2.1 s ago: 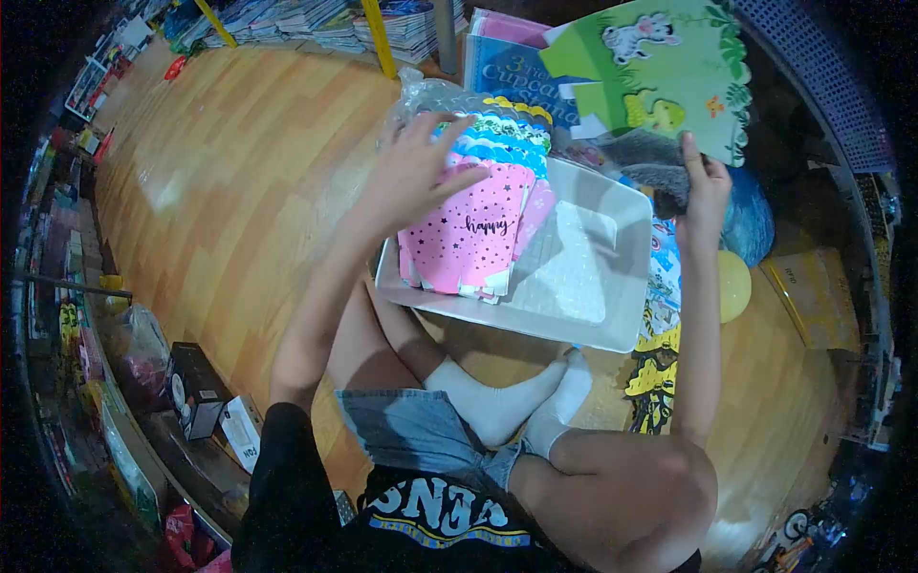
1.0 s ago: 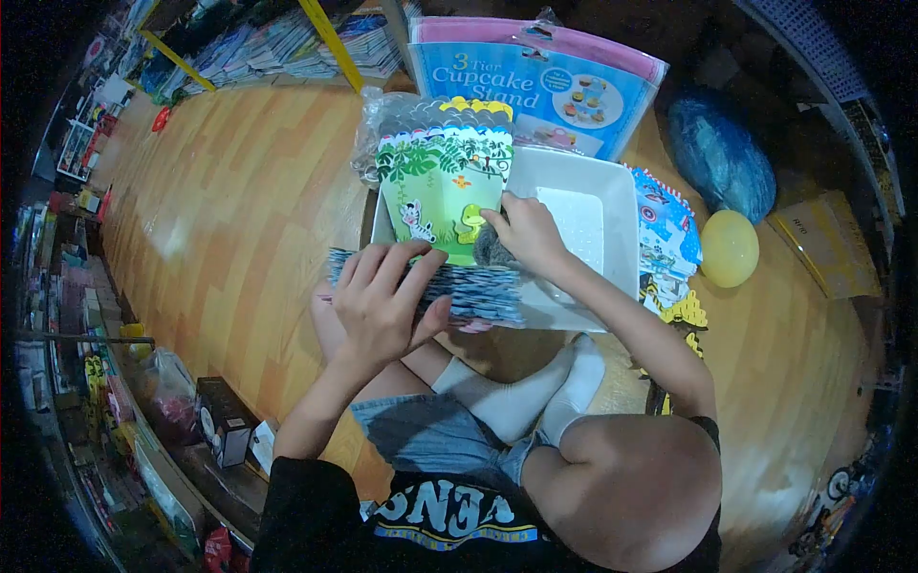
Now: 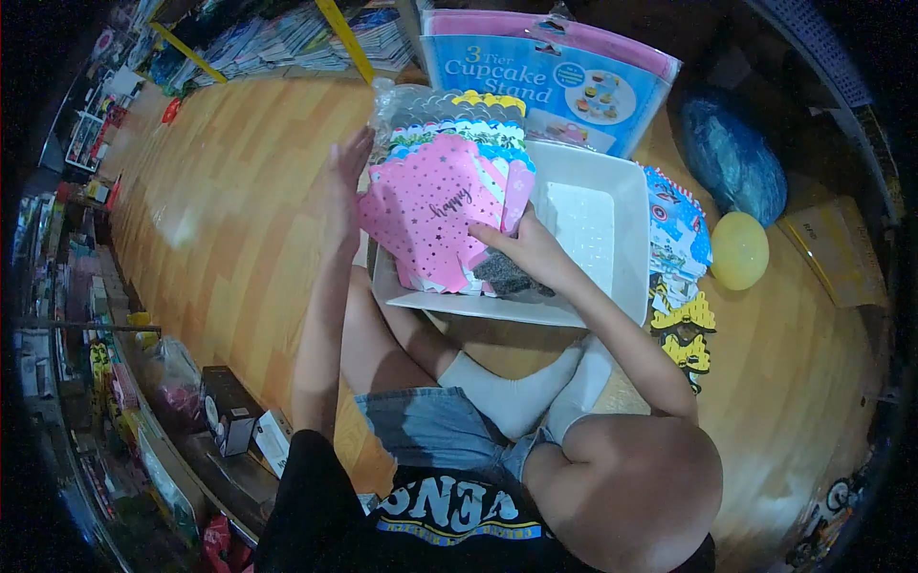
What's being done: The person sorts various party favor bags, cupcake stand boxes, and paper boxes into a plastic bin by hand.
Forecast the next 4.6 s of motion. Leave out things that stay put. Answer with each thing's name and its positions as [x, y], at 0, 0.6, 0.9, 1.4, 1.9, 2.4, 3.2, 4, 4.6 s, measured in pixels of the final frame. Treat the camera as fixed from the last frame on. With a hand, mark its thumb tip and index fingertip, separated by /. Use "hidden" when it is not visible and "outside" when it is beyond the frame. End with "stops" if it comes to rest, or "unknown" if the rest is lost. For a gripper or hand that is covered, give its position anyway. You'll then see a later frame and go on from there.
gray cleaning cloth: [508, 274] [551, 270] [535, 264] [514, 268] [656, 261] [574, 261] [659, 328] [655, 261] [700, 267]
stack of pink and blue popcorn boxes: [438, 212] [449, 218] [456, 221] [454, 215] [445, 215] stops
blue puppy and superhero favor boxes: [678, 225] [678, 225] [678, 225] [678, 225] [678, 225] [678, 225] [678, 225] [683, 219] [726, 192]
left hand: [330, 146]/[359, 132] [388, 202]/[379, 180] [401, 176]/[396, 160] [412, 164]/[382, 131] [500, 183]/[497, 137] [561, 351]/[579, 322] [505, 286]/[503, 291] [527, 301]/[526, 292] [520, 296]/[523, 289]
right hand: [475, 232]/[491, 193] [492, 294]/[534, 278] [502, 240]/[539, 237] [482, 250]/[507, 191] [669, 261]/[670, 238] [566, 292]/[566, 263] [678, 312]/[666, 301] [651, 247]/[683, 223] [722, 228]/[723, 237]

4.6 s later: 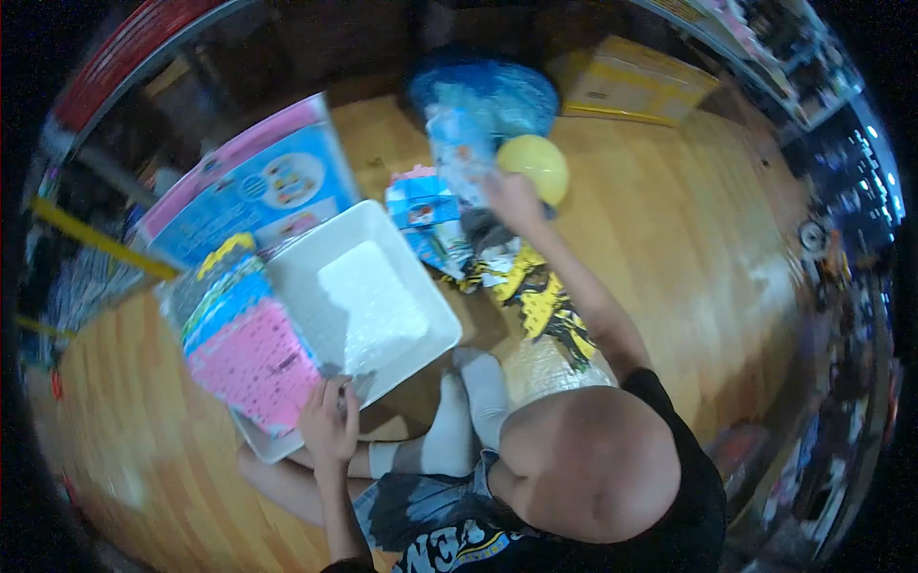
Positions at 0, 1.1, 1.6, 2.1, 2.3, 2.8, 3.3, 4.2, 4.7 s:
gray cleaning cloth: [488, 229] [417, 417] [435, 289] [397, 290] [407, 289] [444, 265] [395, 290] [458, 272] [414, 298]
blue puppy and superhero favor boxes: [462, 148] [322, 371] [319, 352] [343, 389] [273, 363] [293, 325] [290, 372] [256, 365] [300, 349]
left hand: [341, 393]/[340, 384] [296, 385]/[277, 361] [345, 360]/[305, 330] [359, 402]/[319, 368] [295, 382]/[258, 363] [325, 365]/[276, 374] [345, 375]/[318, 357] [287, 362]/[266, 337] [324, 354]/[287, 329]
right hand: [480, 181]/[491, 186] [375, 361]/[367, 338] [517, 228]/[500, 215] [379, 276]/[373, 263] [411, 259]/[382, 260] [423, 289]/[417, 268] [383, 330]/[383, 266] [447, 279]/[437, 250] [393, 306]/[390, 263]

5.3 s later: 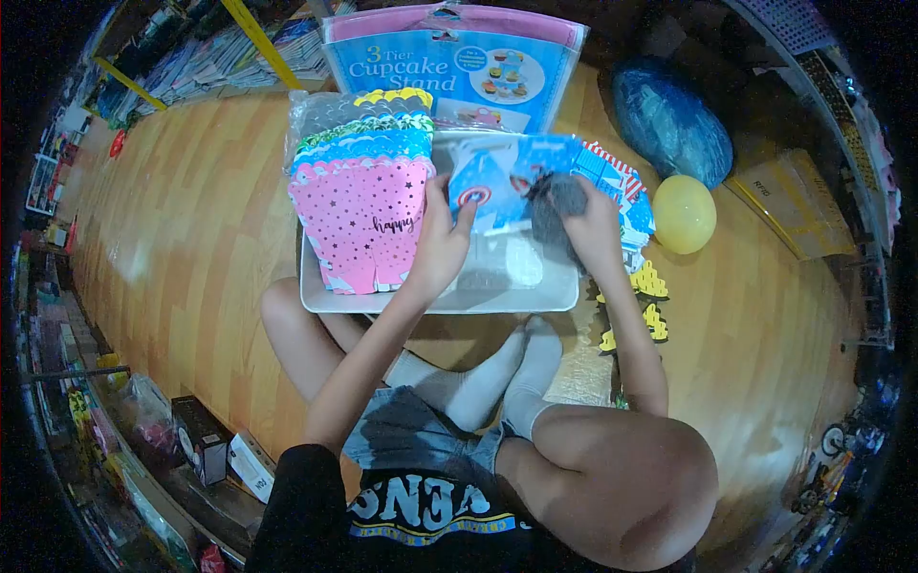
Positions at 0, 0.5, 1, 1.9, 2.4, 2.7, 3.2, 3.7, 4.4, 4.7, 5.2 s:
gray cleaning cloth: [558, 215] [599, 166] [578, 204] [708, 253] [589, 211] [516, 281] [532, 301] [611, 274] [583, 287] [570, 293] [568, 279]
blue puppy and superhero favor boxes: [509, 186] [524, 134] stops
red striped Captain America favor boxes: [614, 175] [612, 176] [610, 176] [576, 209] [538, 259] [481, 202] [472, 229] [561, 230] [707, 280] [513, 254] [511, 228]
blue doghouse print favor box: hidden hidden hidden [645, 187] [588, 180] [553, 177] [541, 206] [502, 228] [493, 282] [446, 249] [506, 193]
left hand: [475, 206]/[450, 174] [520, 249]/[515, 214] [513, 251]/[519, 226] [539, 234]/[530, 192] [518, 310]/[501, 253] [463, 257]/[428, 208] [449, 273]/[421, 231] [444, 272]/[452, 265] [450, 253]/[461, 247] [443, 249]/[451, 242] [464, 262]/[441, 198]
right hand: [555, 202]/[564, 184] [601, 169]/[611, 140] [584, 209]/[594, 186] [674, 232]/[702, 223] [572, 231]/[585, 180] [500, 337]/[480, 298] [516, 333]/[513, 295] [609, 237]/[605, 227] [619, 240]/[597, 236] [556, 259]/[551, 243] [565, 246]/[579, 221]

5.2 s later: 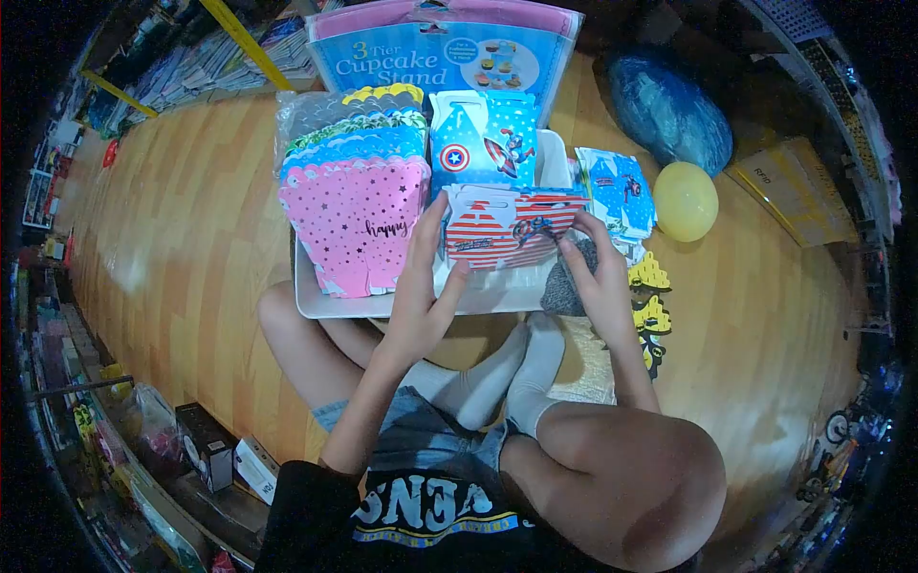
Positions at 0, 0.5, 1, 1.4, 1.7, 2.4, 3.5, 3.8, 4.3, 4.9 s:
gray cleaning cloth: [569, 278] [547, 220] [655, 236] [646, 247] [668, 264] [531, 243] [482, 246] [458, 347] [544, 264] [566, 277]
red striped Captain America favor boxes: [509, 226] [492, 154] [482, 148] stops
blue starry Captain America favor boxes: [618, 191] [618, 191] [618, 191] [640, 178] [667, 187] [569, 204] [470, 330] [433, 253] [433, 274] [505, 222]
left hand: [462, 264]/[435, 198] [501, 232]/[502, 192] [513, 249]/[514, 211] [513, 246]/[515, 221] [525, 238]/[522, 208] [525, 291]/[506, 233] [463, 189]/[492, 193] [445, 189]/[473, 193] [391, 208]/[424, 196] [454, 240]/[438, 208]
right hand: [566, 244]/[579, 216] [528, 166]/[547, 153] [650, 200]/[668, 207] [641, 216]/[660, 212] [669, 227]/[667, 222] [514, 287]/[495, 235] [489, 282]/[457, 207] [480, 369]/[427, 354] [562, 268]/[544, 236] [540, 266]/[566, 244]

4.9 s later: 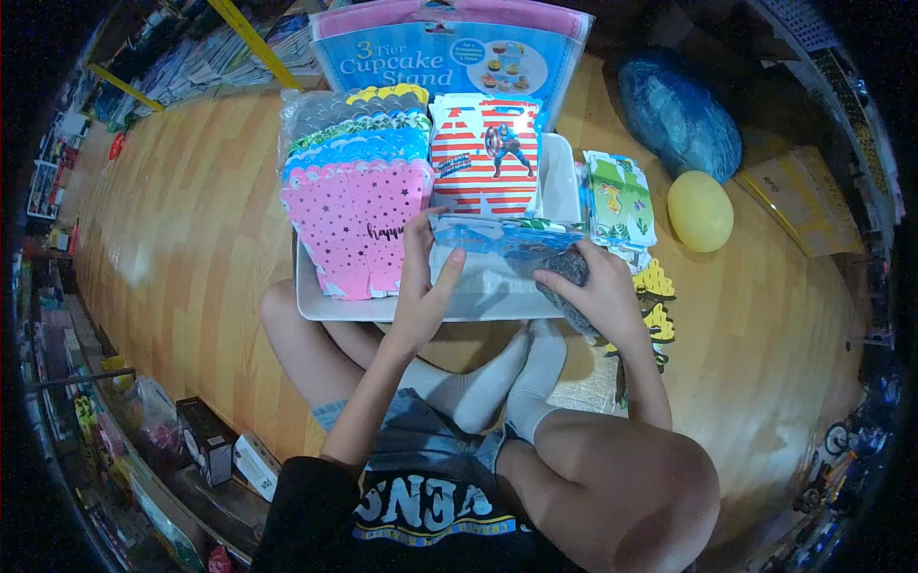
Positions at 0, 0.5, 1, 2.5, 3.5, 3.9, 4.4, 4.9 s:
gray cleaning cloth: [569, 286] [554, 224] [649, 238] [664, 244] [503, 330] [517, 263] [608, 254] [482, 303]
blue starry Captain America favor boxes: [505, 239] [502, 171] [491, 146] stops
green jungle animal favor boxes: [620, 199] [620, 199] [617, 198] [575, 243] [453, 257] [453, 280] [498, 295] [488, 247]
left hand: [456, 247]/[440, 214] [467, 229]/[428, 181] [509, 260]/[495, 220] [534, 246]/[543, 233] [433, 323]/[436, 289] [448, 329]/[458, 295] [422, 287]/[403, 223] [432, 266]/[459, 241]
right hand: [543, 276]/[570, 252] [534, 193]/[561, 174] [654, 217]/[665, 216] [637, 235]/[656, 200] [533, 365]/[506, 311] [517, 290]/[519, 240] [567, 281]/[574, 228] [484, 334]/[470, 277]

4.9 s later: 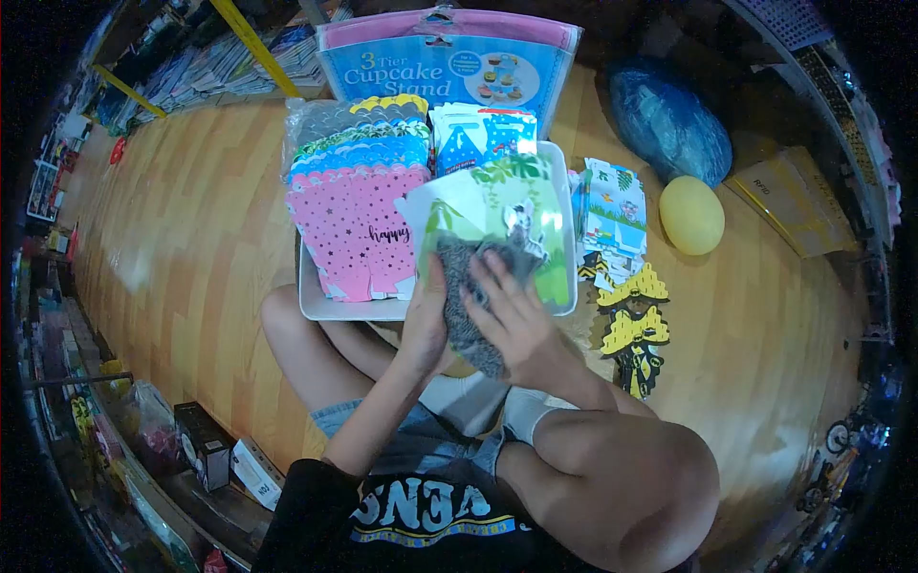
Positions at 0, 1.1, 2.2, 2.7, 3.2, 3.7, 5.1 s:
gray cleaning cloth: [479, 298] [589, 264] [629, 240] [570, 171] [549, 220] [604, 258] [622, 219]
green jungle animal favor boxes: [485, 232] [491, 258] [482, 251] [508, 297] [480, 267] [493, 261] [499, 237]
left hand: [432, 262]/[457, 240] [417, 270]/[444, 248] [427, 260]/[421, 227] [425, 292]/[415, 250] [427, 263]/[422, 245] [413, 276]/[422, 249] [449, 258]/[424, 205]
right hand: [481, 329]/[469, 271] [561, 250]/[571, 249] [642, 263]/[644, 224] [569, 221]/[570, 192] [560, 281]/[555, 240] [559, 262]/[583, 223] [626, 218]/[630, 197]

